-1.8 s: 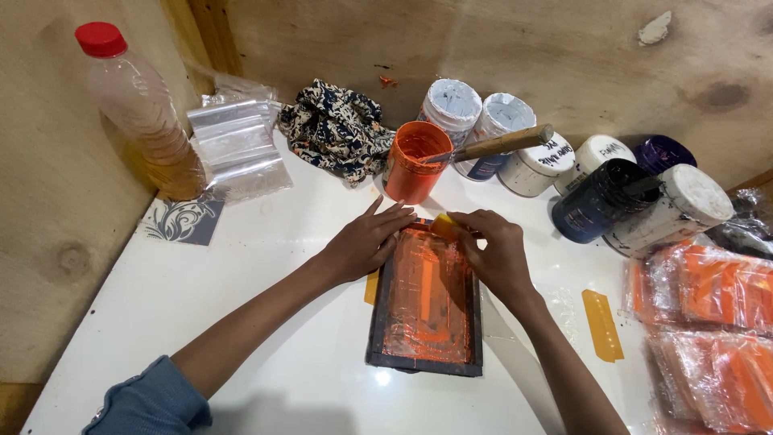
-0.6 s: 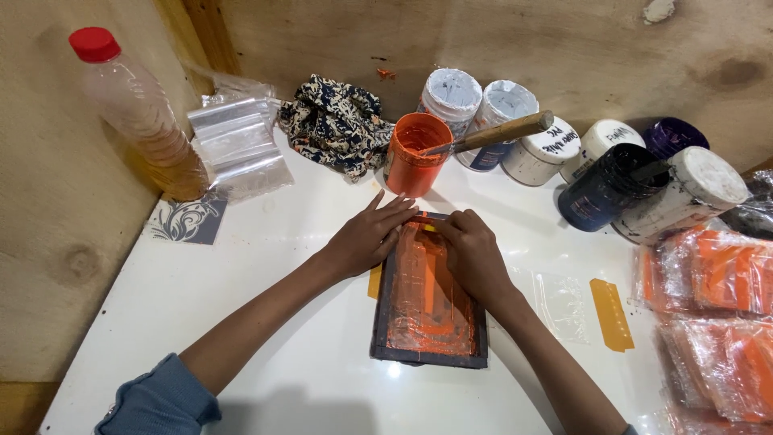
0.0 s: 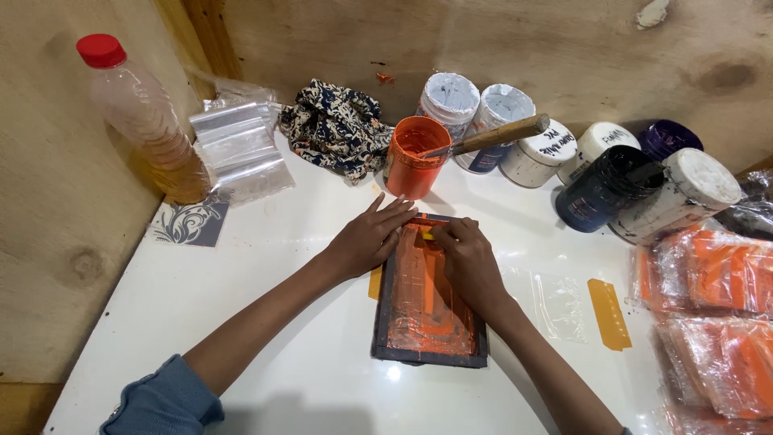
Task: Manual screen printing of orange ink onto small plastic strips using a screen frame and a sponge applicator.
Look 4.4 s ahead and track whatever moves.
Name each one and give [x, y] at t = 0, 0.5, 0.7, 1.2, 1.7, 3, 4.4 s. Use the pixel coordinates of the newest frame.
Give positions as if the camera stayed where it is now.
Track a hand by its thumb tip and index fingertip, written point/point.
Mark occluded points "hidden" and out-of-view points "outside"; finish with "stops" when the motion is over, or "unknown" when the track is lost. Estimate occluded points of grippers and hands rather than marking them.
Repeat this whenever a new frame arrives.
small yellow ink applicator: [429, 236] [428, 241] [427, 249] [428, 269] [430, 285] [477, 250] [469, 240]
left hand: [398, 230]/[419, 212] [399, 230]/[420, 212] [398, 229]/[420, 212] [399, 230]/[421, 212] [397, 231]/[420, 212] [398, 231]/[421, 213] [395, 240]/[388, 212]
right hand: [444, 237]/[431, 236] [445, 243]/[432, 241] [446, 254]/[431, 250] [445, 274]/[432, 269] [444, 289]/[433, 284] [487, 252]/[489, 224] [479, 267]/[473, 241]

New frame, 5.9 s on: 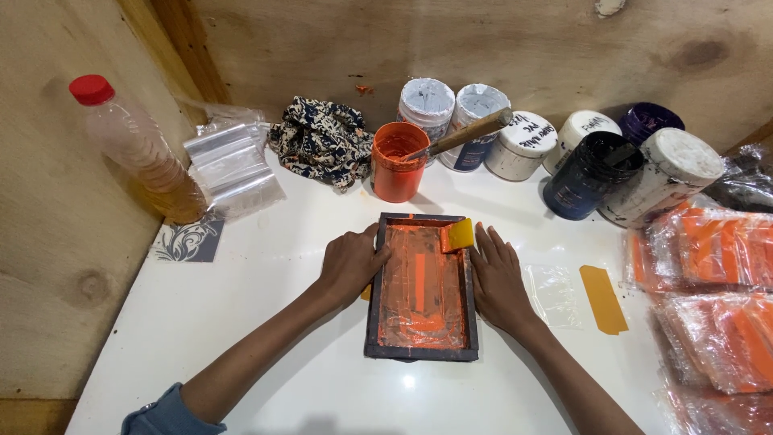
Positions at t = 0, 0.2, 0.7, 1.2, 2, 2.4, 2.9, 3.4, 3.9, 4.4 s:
dark wooden screen printing frame: [423, 286] [422, 287] [422, 286] [422, 282] [371, 261] [333, 236] [332, 235] [398, 271] [422, 282] [427, 288]
small yellow ink applicator: [457, 236] [457, 234] [457, 232] [458, 225] [420, 204] [386, 174] [381, 173] [441, 211] [459, 232] [462, 238]
clear plastic strip: [546, 295] [546, 295] [546, 295] [546, 295] [546, 295] [501, 290] [486, 289] [536, 294] stops
left hand: [387, 244]/[376, 227] [385, 243]/[376, 227] [386, 241]/[375, 226] [383, 239]/[373, 224] [345, 215]/[337, 209] [293, 191]/[286, 205] [289, 189]/[272, 208] [359, 226]/[349, 211] [386, 235]/[376, 216] [393, 243]/[382, 224]
right hand: [465, 263]/[461, 238] [465, 262]/[460, 237] [465, 263]/[462, 237] [464, 263]/[461, 237] [473, 258]/[466, 232] [420, 313]/[416, 285] [397, 339]/[376, 315] [472, 267]/[463, 236] [468, 282]/[468, 255] [471, 289]/[471, 264]

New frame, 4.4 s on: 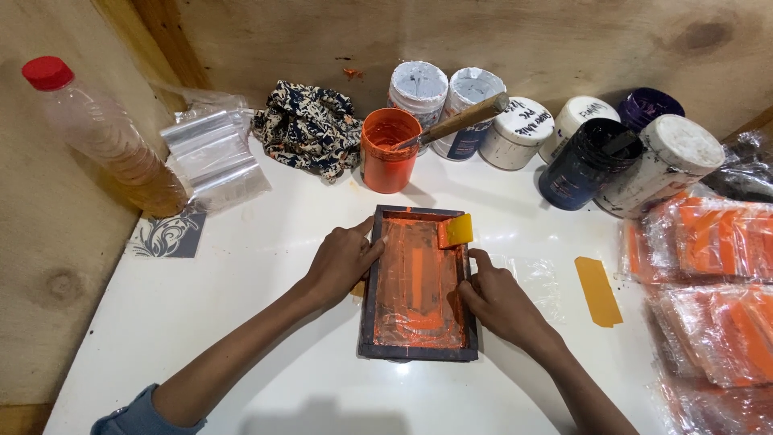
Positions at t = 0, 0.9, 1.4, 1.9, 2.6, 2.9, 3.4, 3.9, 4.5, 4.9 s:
small yellow ink applicator: [455, 231] [458, 234] [458, 234] [453, 236] [421, 255] [420, 255] [418, 246] [410, 217] [408, 221] [406, 233]
left hand: [384, 237]/[372, 216] [386, 241]/[373, 219] [375, 224]/[369, 211] [389, 224]/[401, 209] stops
right hand: [465, 283]/[465, 257] [466, 286]/[466, 262] [476, 260]/[487, 243] [467, 239]/[471, 234] [438, 258]/[428, 251] [437, 259]/[427, 254] [434, 250]/[423, 244] [425, 222]/[419, 213] [423, 228]/[416, 218] [421, 232]/[409, 233]

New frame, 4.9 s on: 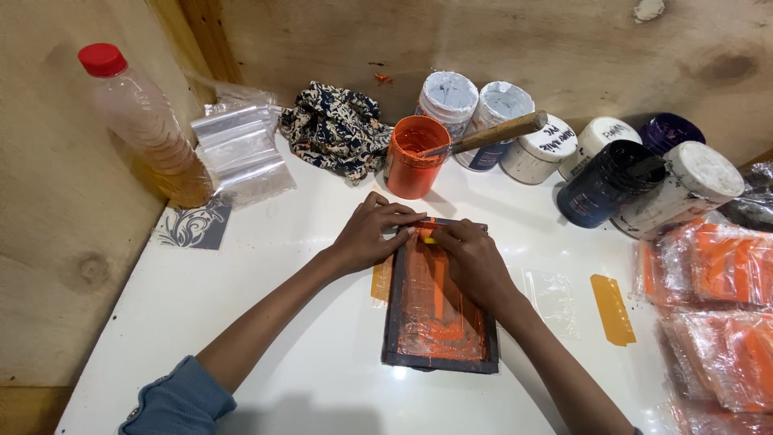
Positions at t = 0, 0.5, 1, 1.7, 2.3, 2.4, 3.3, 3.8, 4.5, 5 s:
small yellow ink applicator: [430, 239] [430, 268] [448, 241] [436, 258] [436, 306] [436, 313] [429, 229] [424, 273] [448, 319] [445, 238]
right hand: [444, 240]/[432, 239] [453, 271]/[434, 268] [463, 242]/[447, 239] [452, 262]/[441, 260] [449, 322]/[440, 301] [451, 324]/[442, 309] [436, 235]/[431, 231] [444, 273]/[428, 270] [458, 325]/[441, 320] [453, 243]/[447, 238]

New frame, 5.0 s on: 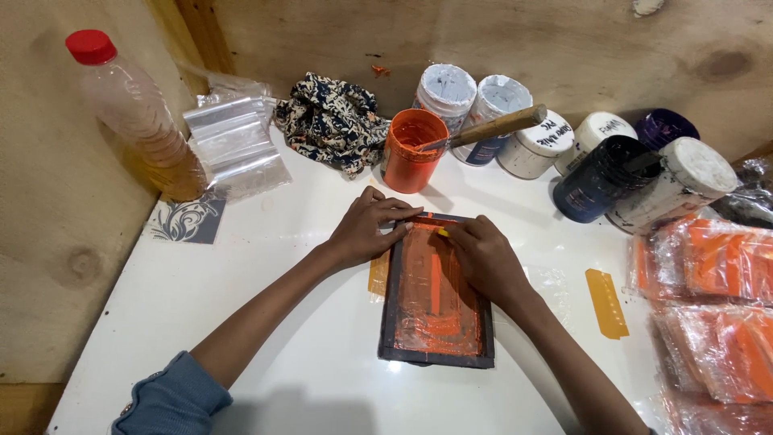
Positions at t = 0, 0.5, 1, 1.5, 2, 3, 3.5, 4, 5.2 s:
small yellow ink applicator: [442, 233] [441, 278] [438, 314] [446, 236] [432, 228] [428, 324] [472, 248] stops
left hand: [410, 226]/[421, 213] [409, 226]/[420, 213] [410, 226]/[421, 208] [410, 227]/[421, 214] [411, 226]/[421, 214] [410, 227]/[421, 209] [393, 210]/[397, 206] [381, 236]/[380, 238] [378, 244]/[375, 241]
right hand: [451, 238]/[444, 233] [459, 280]/[444, 279] [452, 327]/[443, 309] [458, 239]/[448, 232] [446, 231]/[435, 228] [441, 334]/[436, 322] [489, 248]/[474, 241] [491, 242]/[476, 238] [478, 274]/[473, 236]

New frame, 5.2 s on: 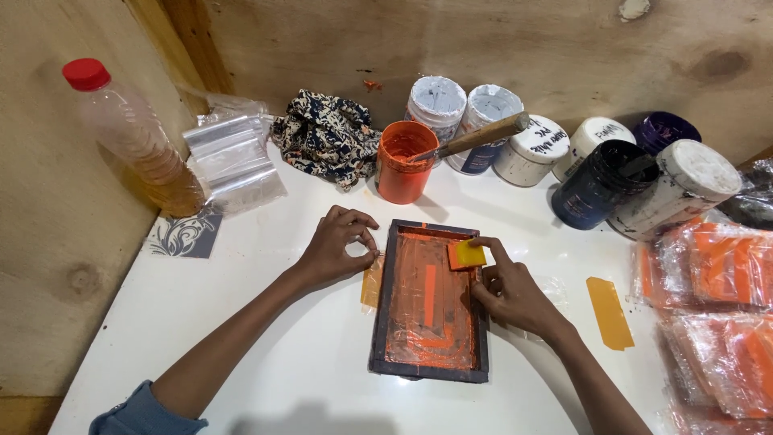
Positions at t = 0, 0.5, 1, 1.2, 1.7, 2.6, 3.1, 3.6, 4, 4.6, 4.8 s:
dark wooden screen printing frame: [431, 300] [432, 298] [434, 296] [434, 295] [437, 294] [515, 272] [471, 295] stops
small yellow ink applicator: [466, 254] [468, 253] [469, 254] [470, 254] [473, 254] [547, 230] [498, 249] stops
left hand: [372, 256]/[370, 253] [373, 256]/[369, 255] [373, 256]/[371, 255] [373, 256]/[371, 255] [374, 257]/[371, 256] [375, 253]/[375, 250] [373, 261]/[379, 236] [376, 256]/[379, 243] stops
right hand: [473, 285]/[468, 245] [475, 292]/[468, 245] [478, 295]/[469, 248] [478, 295]/[471, 248] [481, 292]/[474, 247] [551, 264]/[550, 228] [509, 282]/[503, 240] stops

